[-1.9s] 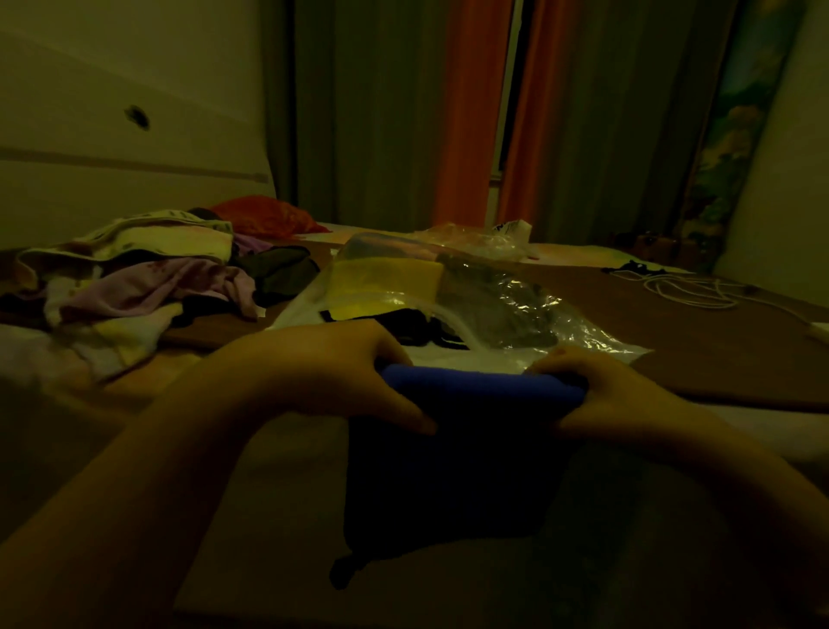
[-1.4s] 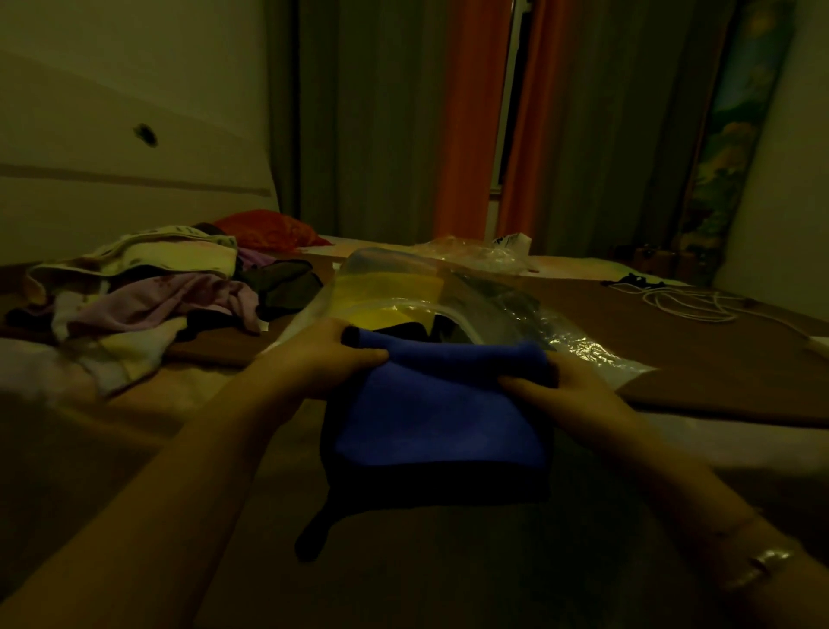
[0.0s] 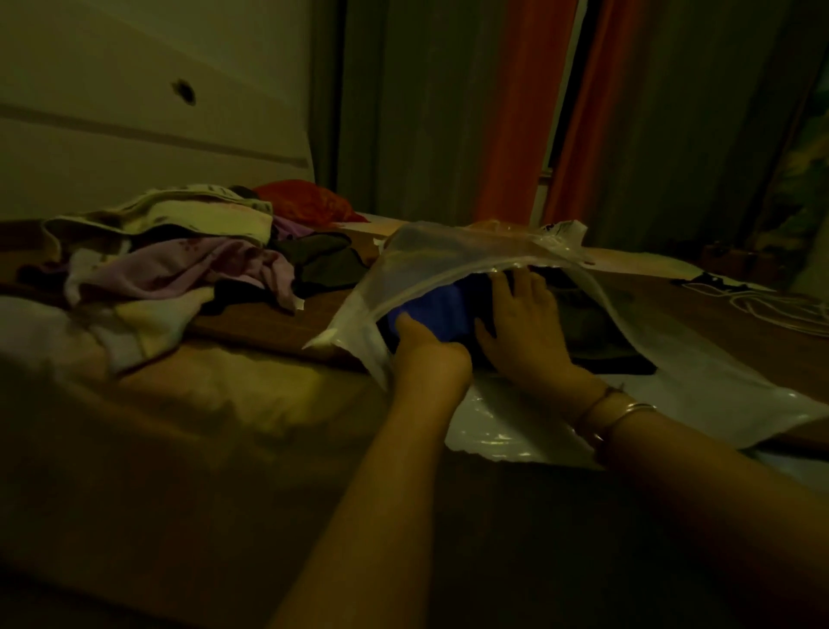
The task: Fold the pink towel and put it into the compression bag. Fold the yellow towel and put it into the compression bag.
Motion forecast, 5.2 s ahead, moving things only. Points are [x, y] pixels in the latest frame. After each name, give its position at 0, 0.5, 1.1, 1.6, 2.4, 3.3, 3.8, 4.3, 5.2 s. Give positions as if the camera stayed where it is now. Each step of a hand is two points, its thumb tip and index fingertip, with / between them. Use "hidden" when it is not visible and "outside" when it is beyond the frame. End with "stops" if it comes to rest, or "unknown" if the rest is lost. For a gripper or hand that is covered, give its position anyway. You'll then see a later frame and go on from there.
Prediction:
blue towel with black trim: [440, 315] [441, 316] [446, 306] [458, 297] stops
gray and yellow towel with black trim: [321, 261] [321, 261] [321, 261] [321, 261] [286, 259] [289, 238] [228, 191] [351, 541] [442, 495]
right hand: [478, 316]/[496, 259] [477, 352]/[467, 319] [426, 347]/[416, 312] [380, 294]/[384, 306] [241, 254]/[262, 241] [323, 217]/[306, 197] [273, 111]/[235, 63] [428, 366]/[427, 367] [577, 387]/[567, 378]

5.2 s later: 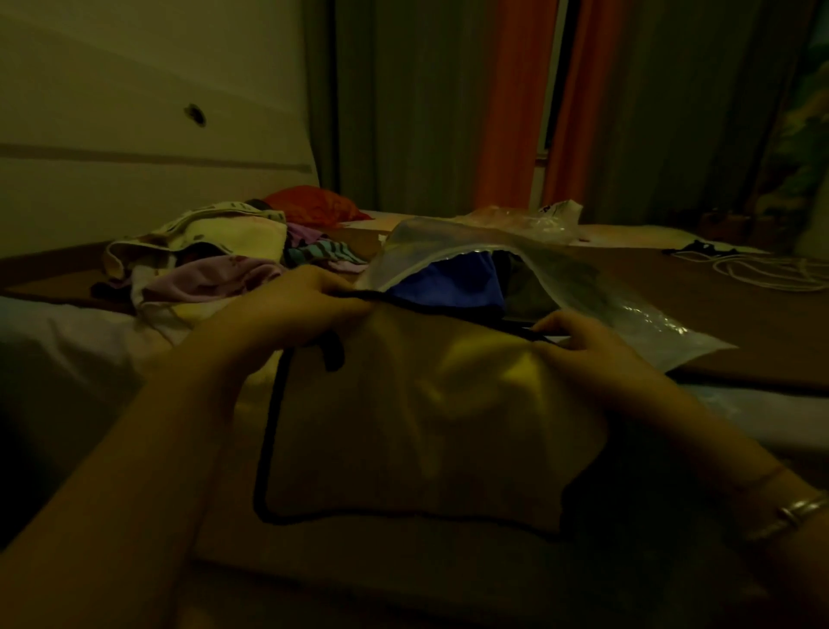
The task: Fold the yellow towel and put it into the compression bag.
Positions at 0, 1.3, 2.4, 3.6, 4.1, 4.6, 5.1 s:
gray and yellow towel with black trim: [427, 415] [445, 464] [410, 447] [410, 385] [563, 386] [464, 415] [460, 422]
left hand: [375, 299]/[382, 309] [441, 328]/[458, 305] [385, 338]/[406, 319] [402, 262]/[384, 248] [491, 300]/[491, 329] [424, 334]/[431, 334] [391, 317]/[400, 313]
right hand: [528, 338]/[521, 332] [455, 357]/[440, 340] [495, 388]/[507, 369] [503, 344]/[483, 352] unknown

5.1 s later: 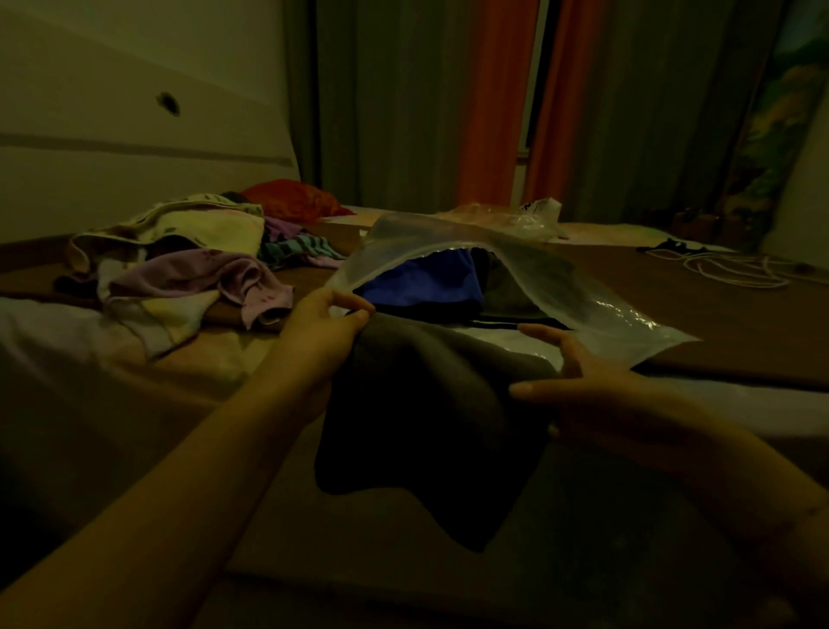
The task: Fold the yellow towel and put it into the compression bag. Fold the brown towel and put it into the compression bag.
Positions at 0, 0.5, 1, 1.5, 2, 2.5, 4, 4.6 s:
gray and yellow towel with black trim: [434, 415] [456, 399] [447, 346] [451, 325] [496, 303] [529, 286] stops
left hand: [367, 312]/[376, 307] [399, 377]/[390, 319] [384, 305]/[380, 309] [421, 295]/[397, 285] [440, 311]/[418, 285] [455, 334]/[439, 305] [398, 330]/[395, 329] [90, 339]/[97, 334]
right hand: [519, 394]/[509, 324] [512, 340]/[496, 317] [517, 304]/[518, 301] [486, 273]/[477, 265] unknown

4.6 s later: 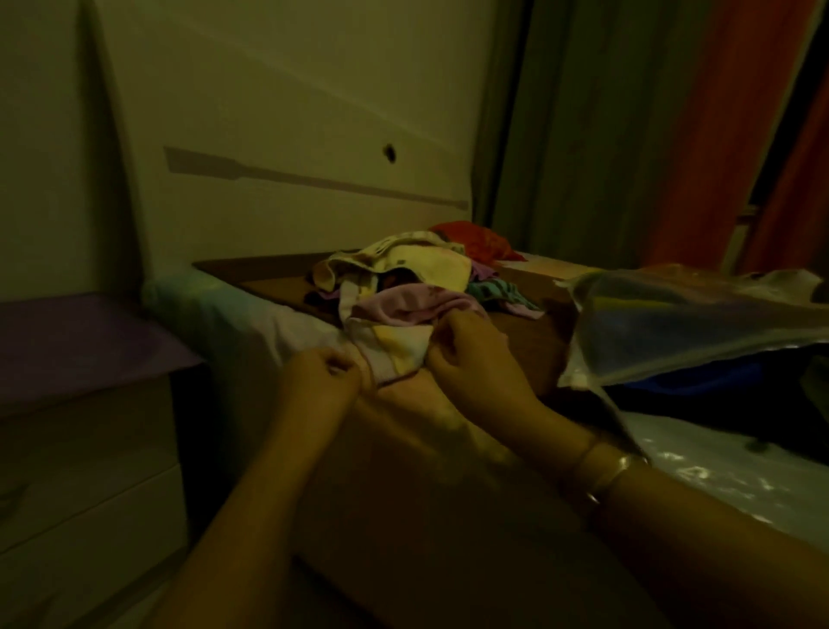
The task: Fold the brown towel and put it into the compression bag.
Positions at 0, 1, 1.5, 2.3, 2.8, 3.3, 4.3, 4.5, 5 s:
pink paw-print towel: [414, 305] [537, 439] [657, 560] [716, 557] outside [682, 567] [747, 619] [742, 605] [672, 555]
left hand: [357, 365]/[362, 360] [516, 429]/[520, 419] [768, 558]/[717, 538] [664, 403]/[687, 413] [733, 443]/[722, 472] [782, 455]/[739, 468] outside outside [718, 421]/[747, 415]
right hand: [429, 339]/[435, 342] [589, 460]/[568, 424] [778, 538]/[774, 499] outside outside outside outside outside outside

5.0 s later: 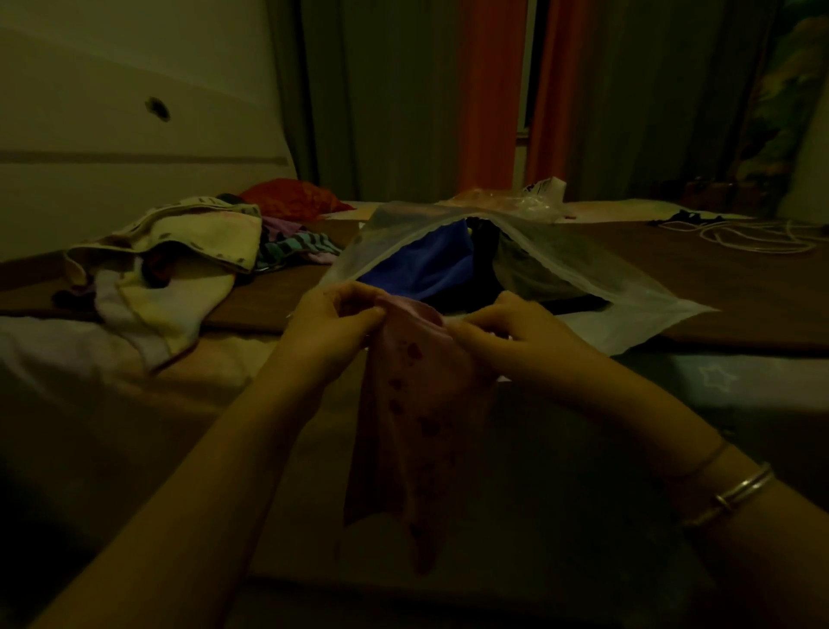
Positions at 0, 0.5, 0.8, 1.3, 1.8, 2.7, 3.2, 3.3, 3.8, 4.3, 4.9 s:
pink paw-print towel: [417, 415] [424, 417] [452, 421] [414, 404] [516, 380] [461, 388] [464, 402] [472, 386] [488, 386] [445, 373] [448, 376]
left hand: [383, 308]/[395, 297] [369, 309]/[383, 309] [394, 314]/[407, 311] [375, 285]/[390, 274] [447, 317]/[409, 301] [421, 338]/[416, 287] [441, 381]/[443, 327] [437, 364]/[440, 340] [486, 376]/[481, 343] [434, 326]/[453, 312] [432, 295]/[421, 313]
right hand: [440, 320]/[455, 364] [476, 345]/[480, 339] [500, 324]/[505, 317] [467, 362]/[456, 357] [522, 297]/[504, 303] [506, 349]/[485, 305] [509, 383]/[490, 359] [519, 375]/[498, 359] [493, 322]/[484, 315] [490, 345]/[484, 343] [485, 273]/[473, 300]

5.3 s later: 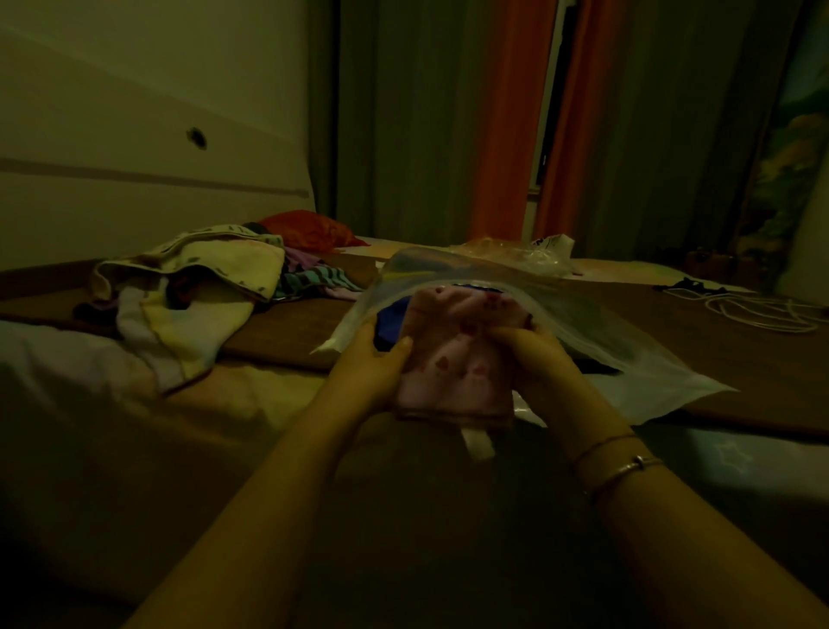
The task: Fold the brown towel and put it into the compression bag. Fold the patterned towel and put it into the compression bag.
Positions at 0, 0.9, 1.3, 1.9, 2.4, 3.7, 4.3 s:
pink paw-print towel: [460, 357] [424, 305] [429, 315] stops
pale yellow towel with patterned border: [214, 257] [214, 257] [214, 257] [214, 257] [217, 259] [276, 356] [254, 380]
left hand: [414, 327]/[382, 300] [383, 359]/[386, 360] [388, 377]/[374, 383] [187, 353]/[187, 345] [169, 345]/[174, 331] [221, 352]/[210, 334] [156, 378]/[174, 338]
right hand: [478, 323]/[480, 309] [403, 335]/[404, 312] [416, 370]/[405, 338] [217, 329]/[227, 328] [230, 317]/[241, 318] [285, 330]/[284, 331] [251, 352]/[250, 362]

